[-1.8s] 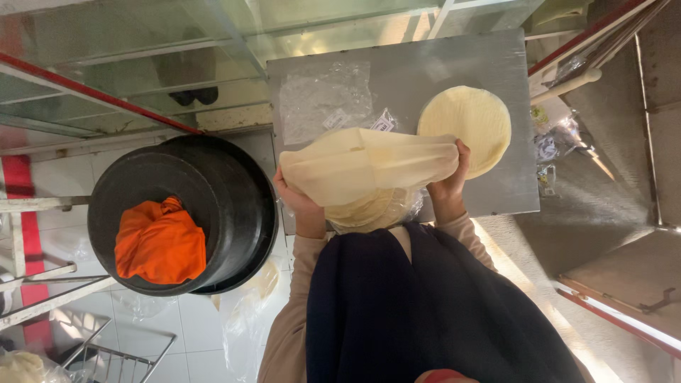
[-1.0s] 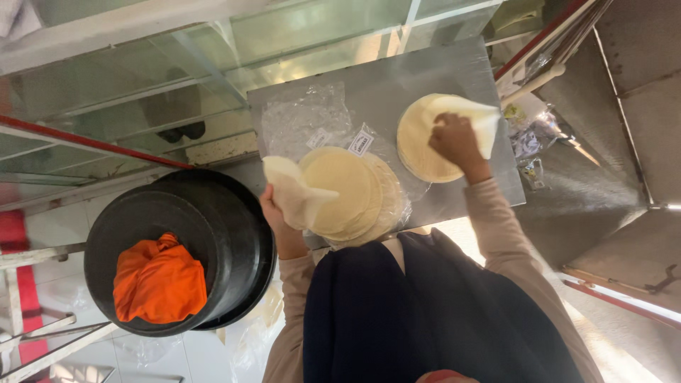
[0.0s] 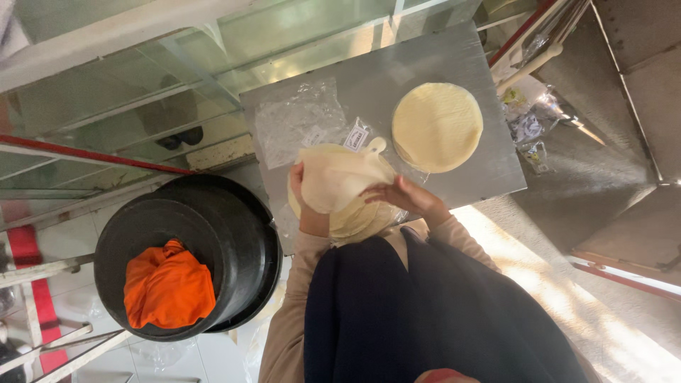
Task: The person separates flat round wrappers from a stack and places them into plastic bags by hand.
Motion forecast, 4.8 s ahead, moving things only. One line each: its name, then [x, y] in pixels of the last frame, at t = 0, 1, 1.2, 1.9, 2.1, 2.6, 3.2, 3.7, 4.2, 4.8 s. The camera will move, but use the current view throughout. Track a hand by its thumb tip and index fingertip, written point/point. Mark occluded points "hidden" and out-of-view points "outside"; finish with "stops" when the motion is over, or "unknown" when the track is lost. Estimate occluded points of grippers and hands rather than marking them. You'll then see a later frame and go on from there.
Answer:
thin round pale wrapper: [340, 176] [448, 116] [448, 116] [444, 116] [428, 124] stops
thin round pale wrapper: hidden [327, 182] [327, 182] [327, 182] [327, 182] [324, 180] [338, 165] [338, 166] [341, 166] [346, 168]
left hand: [301, 162]/[322, 150] [409, 135]/[407, 142] [411, 138]/[404, 139] [345, 163]/[341, 154] [309, 195]/[293, 190] [291, 194]/[286, 192] [360, 186]/[352, 175] [359, 186]/[352, 180] [351, 183]/[355, 183] [351, 185]/[354, 184]
right hand: [400, 177]/[365, 186] [465, 137]/[484, 121] [464, 141]/[485, 121] [457, 147]/[469, 130] [426, 149]/[429, 136] [361, 178]/[358, 170] [357, 180]/[357, 180] [363, 176]/[359, 181] [359, 186]/[359, 181] [367, 182]/[367, 180]

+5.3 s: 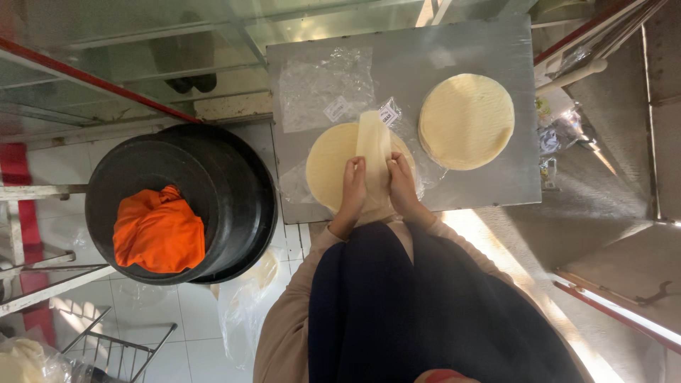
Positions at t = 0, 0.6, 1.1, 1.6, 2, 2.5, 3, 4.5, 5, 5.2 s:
thin round pale wrapper: [379, 157] [387, 156] [401, 133] [423, 123] [552, 77] [473, 119] [472, 126] hidden hidden hidden
thin round pale wrapper: [368, 157] [361, 166] [351, 157] [332, 156] [280, 159] [313, 155] [345, 156] [467, 124] [478, 122] [476, 124]
left hand: [360, 163]/[366, 163] [342, 153]/[356, 146] [319, 154]/[332, 144] [287, 159]/[300, 147] [263, 160]/[270, 143] [299, 156]/[298, 135] [337, 161]/[337, 138] [435, 100]/[440, 81] [339, 163]/[330, 146] [327, 165]/[318, 155]
right hand: [389, 161]/[382, 158] [404, 134]/[404, 138] [425, 115]/[428, 114] [456, 109]/[458, 107] [569, 73]/[564, 74] [445, 133]/[445, 129] [438, 151]/[438, 141] [504, 124]/[513, 105] [467, 144]/[485, 122] [467, 146]/[483, 127]

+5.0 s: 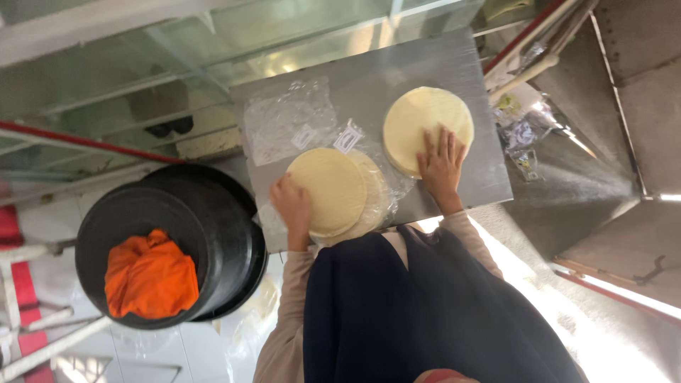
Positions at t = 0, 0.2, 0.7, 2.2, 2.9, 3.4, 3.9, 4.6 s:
thin round pale wrapper: hidden hidden [354, 171] [355, 173] [351, 178] [348, 181] [327, 182] [326, 185]
thin round pale wrapper: [326, 190] [331, 189] [344, 175] [344, 176] [324, 192] [315, 192] [305, 193] [309, 195]
left hand: [302, 190]/[291, 175] [293, 193]/[282, 185] [332, 197]/[332, 194] [332, 197]/[330, 194] [335, 202]/[328, 188] [351, 188]/[346, 185] [335, 187]/[337, 186] [338, 195]/[338, 192]
right hand: [421, 152]/[433, 129] [419, 155]/[429, 135] [338, 189]/[337, 192] [338, 195]/[336, 194] [368, 179]/[371, 173] [356, 189]/[352, 182] [342, 199]/[340, 189] [345, 196]/[343, 192]

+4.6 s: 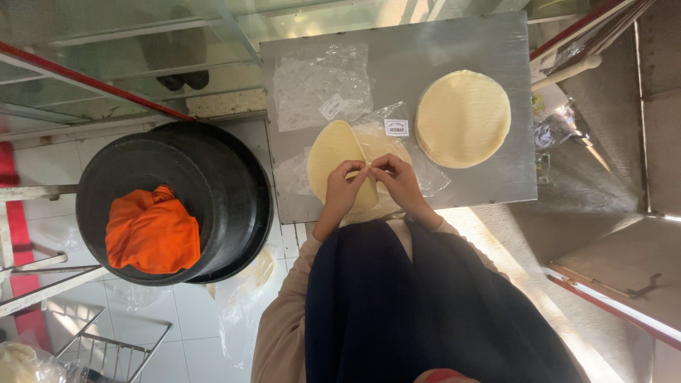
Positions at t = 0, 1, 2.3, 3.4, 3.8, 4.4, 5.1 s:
thin round pale wrapper: [355, 157] [371, 161] [385, 155] [394, 144] [404, 149] [388, 161] [382, 180]
thin round pale wrapper: [340, 164] [351, 167] [373, 155] [390, 146] [401, 149] [383, 161] [377, 180]
left hand: [365, 169]/[365, 167] [325, 161]/[330, 167] [328, 150]/[337, 143] [370, 168]/[368, 164] [379, 176]/[379, 166] [370, 162]/[371, 154] [371, 169]/[373, 169]
right hand: [373, 171]/[372, 167] [392, 151]/[394, 148] [429, 139]/[400, 135] [379, 179]/[377, 165] [386, 172]/[386, 171] [370, 193]/[372, 188] [386, 173]/[384, 174]

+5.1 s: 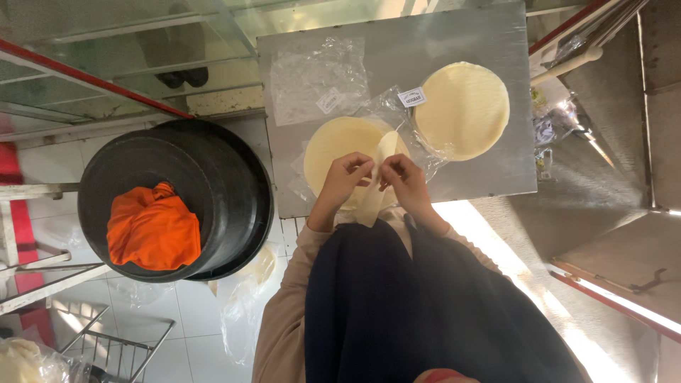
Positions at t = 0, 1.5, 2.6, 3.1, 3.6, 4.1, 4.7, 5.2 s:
left hand: [370, 164]/[372, 164] [388, 169]/[388, 167] [389, 170]/[388, 167] [389, 170]/[386, 169] [393, 169]/[384, 171] [385, 168]/[380, 169] [381, 167]/[378, 165] [377, 160]/[373, 173]

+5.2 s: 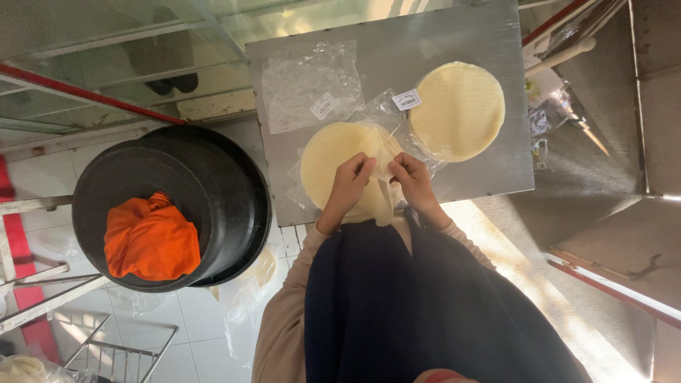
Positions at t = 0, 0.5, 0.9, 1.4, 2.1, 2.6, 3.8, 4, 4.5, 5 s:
thin round pale wrapper: [386, 177] [392, 186] [392, 174] [388, 174] [391, 173] [388, 159] [404, 151] [439, 149] [555, 50] [466, 112]
thin round pale wrapper: [375, 179] [378, 188] [376, 170] [372, 174] [374, 173] [364, 159] [333, 154] [304, 158] [269, 154] [309, 150]
left hand: [373, 160]/[370, 173] [387, 175]/[382, 182] [374, 166]/[368, 166] [362, 154]/[363, 159] [368, 163]/[369, 167] [342, 154]/[342, 156] [294, 138]/[308, 131] [254, 142]/[271, 133] [260, 147]/[260, 136] [310, 150]/[308, 136]
right hand: [391, 163]/[392, 172] [390, 162]/[391, 170] [396, 158]/[397, 166] [396, 158]/[394, 166] [400, 157]/[406, 170] [405, 154]/[398, 162] [443, 137]/[426, 130] [485, 134]/[468, 122] [521, 76]/[520, 74] [430, 135]/[436, 131]

